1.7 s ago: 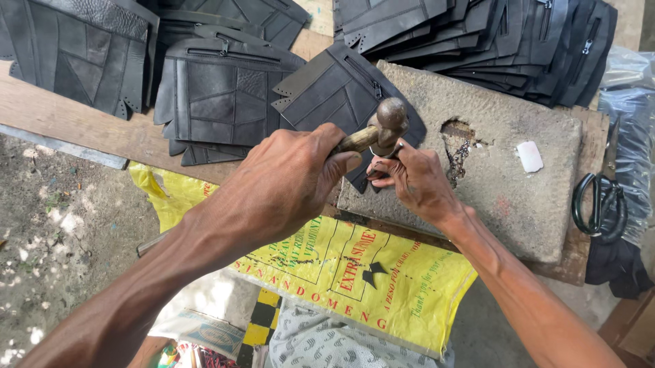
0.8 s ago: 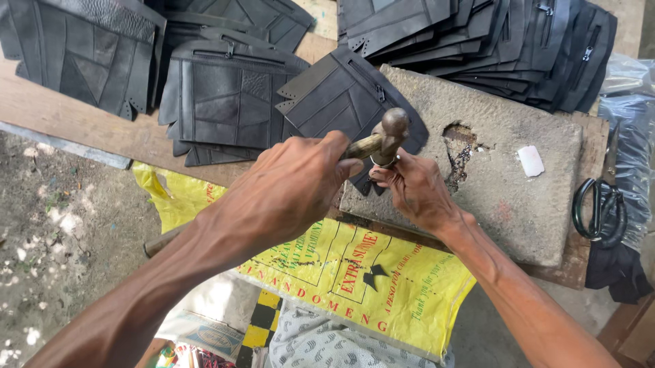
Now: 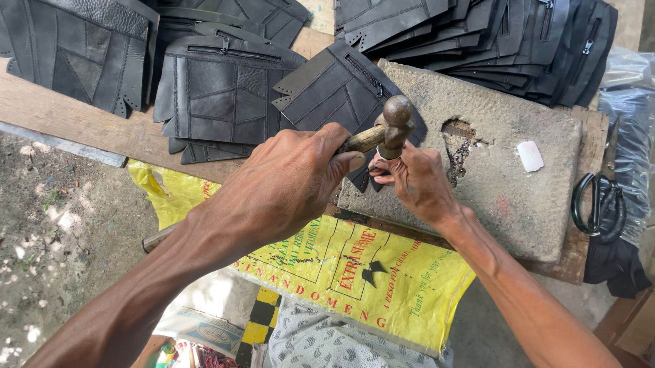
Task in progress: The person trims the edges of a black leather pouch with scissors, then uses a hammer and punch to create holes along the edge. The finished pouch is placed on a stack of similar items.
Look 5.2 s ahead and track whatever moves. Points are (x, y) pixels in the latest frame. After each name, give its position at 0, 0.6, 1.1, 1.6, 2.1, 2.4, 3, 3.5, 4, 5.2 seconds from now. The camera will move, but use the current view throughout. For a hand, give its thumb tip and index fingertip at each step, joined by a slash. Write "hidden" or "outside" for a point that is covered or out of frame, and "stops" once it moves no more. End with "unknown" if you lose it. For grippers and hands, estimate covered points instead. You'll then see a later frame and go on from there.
ball-peen hammer with wooden handle: (361, 140) (340, 151) (320, 110) (325, 72) (364, 120) (360, 128) (368, 153) (361, 147) (380, 156) (378, 152)
slim metal hole punch: hidden (399, 154) (397, 162) (387, 166) (386, 169) (385, 169) hidden hidden hidden hidden
black leather zippered pouch: (346, 105) (346, 105) (359, 104) (354, 104) stops
left hand: (360, 158)/(333, 167) (332, 174)/(318, 175) (344, 144)/(321, 129) (328, 89)/(306, 98) (364, 140)/(332, 146) (360, 148)/(327, 155) (356, 170)/(335, 175) (359, 167)/(331, 171) (369, 167)/(352, 169) (368, 173)/(341, 180)
right hand: (383, 155)/(376, 155) (394, 151)/(394, 153) (393, 158)/(389, 165) (386, 162)/(381, 170) (381, 168)/(378, 171) (381, 169)/(374, 171) (387, 171)/(381, 166) (387, 160)/(376, 160) (391, 169)/(389, 174) (392, 163)/(383, 157)

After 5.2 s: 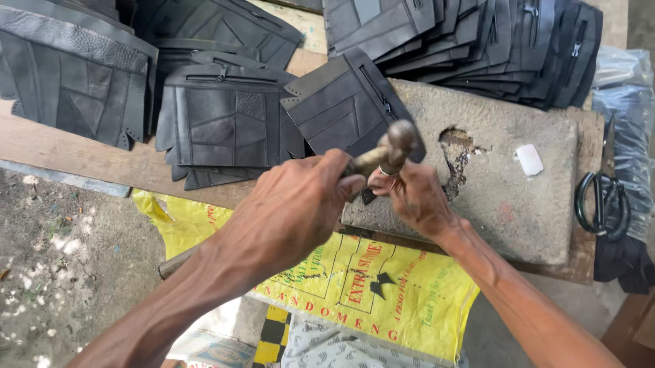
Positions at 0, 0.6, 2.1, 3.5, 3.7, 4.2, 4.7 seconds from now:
ball-peen hammer with wooden handle: (367, 162) (357, 152) (310, 233) (220, 223) (261, 207) (208, 144) (307, 171)
slim metal hole punch: hidden (384, 169) (507, 11) (434, 112) (479, 121) hidden hidden
black leather zippered pouch: (348, 116) (348, 116) outside outside stops
black leather zippered pouch: (227, 120) (227, 120) (227, 120) (329, 154) (358, 172) (254, 132) (374, 156)
left hand: (359, 182)/(334, 190) (356, 172)/(338, 170) (309, 243)/(309, 228) (244, 213)/(242, 217) (290, 203)/(286, 192) (251, 121)/(219, 127) (335, 166)/(322, 155)
right hand: (383, 171)/(374, 166) (374, 171)/(372, 171) (474, 12)/(483, 3) (416, 126)/(422, 113) (455, 131)/(457, 115) (399, 197)/(378, 181) (398, 262)/(397, 286)

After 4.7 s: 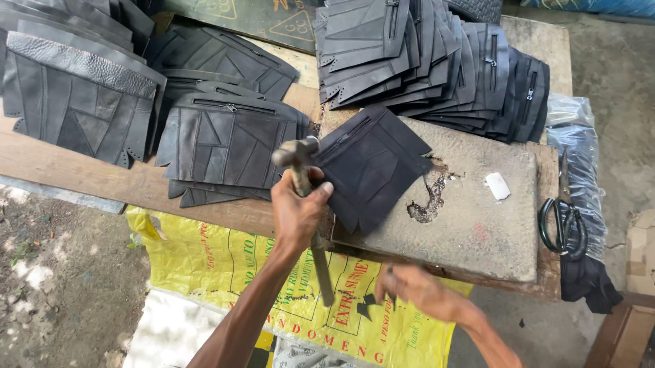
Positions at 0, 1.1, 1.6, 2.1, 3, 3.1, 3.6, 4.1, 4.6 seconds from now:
ball-peen hammer with wooden handle: (304, 188) (306, 187) (252, 229) (257, 225) (369, 192) (385, 172) (319, 199) (323, 185) (351, 142)
slim metal hole punch: hidden (389, 197) (380, 202) (379, 202) (390, 209) (391, 209) (397, 213) (369, 199) (364, 205)
black leather zippered pouch: (370, 167) (370, 157) (363, 152) stops
left hand: (329, 184)/(318, 174) (329, 187)/(317, 180) (274, 223)/(270, 229) (279, 223)/(266, 225) (381, 203)/(358, 201) (384, 196)/(366, 192) (327, 209)/(311, 217) (331, 189)/(312, 199) (347, 149)/(331, 166)
right hand: (387, 272)/(386, 297) (382, 197)/(380, 203) (373, 203)/(369, 206) (368, 201)/(370, 204) (378, 211)/(374, 207) (380, 213)/(377, 208) (389, 202)/(385, 207) (363, 199)/(363, 203) (356, 206)/(356, 206)

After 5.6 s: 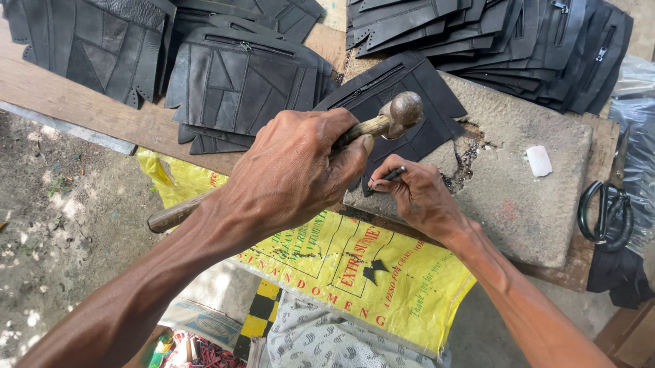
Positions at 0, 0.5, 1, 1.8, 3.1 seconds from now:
ball-peen hammer with wooden handle: (366, 128) (387, 114) (367, 156) (406, 138) (351, 149)
slim metal hole punch: (389, 177) (385, 176) hidden hidden (401, 163)
left hand: (364, 146)/(337, 161) (394, 146)/(398, 128) (367, 172)/(337, 185) (412, 159)/(386, 164) (348, 171)/(336, 179)
right hand: (380, 181)/(377, 180) (379, 182)/(382, 177) (386, 168)/(381, 167) (384, 174)/(387, 181) (395, 162)/(396, 163)

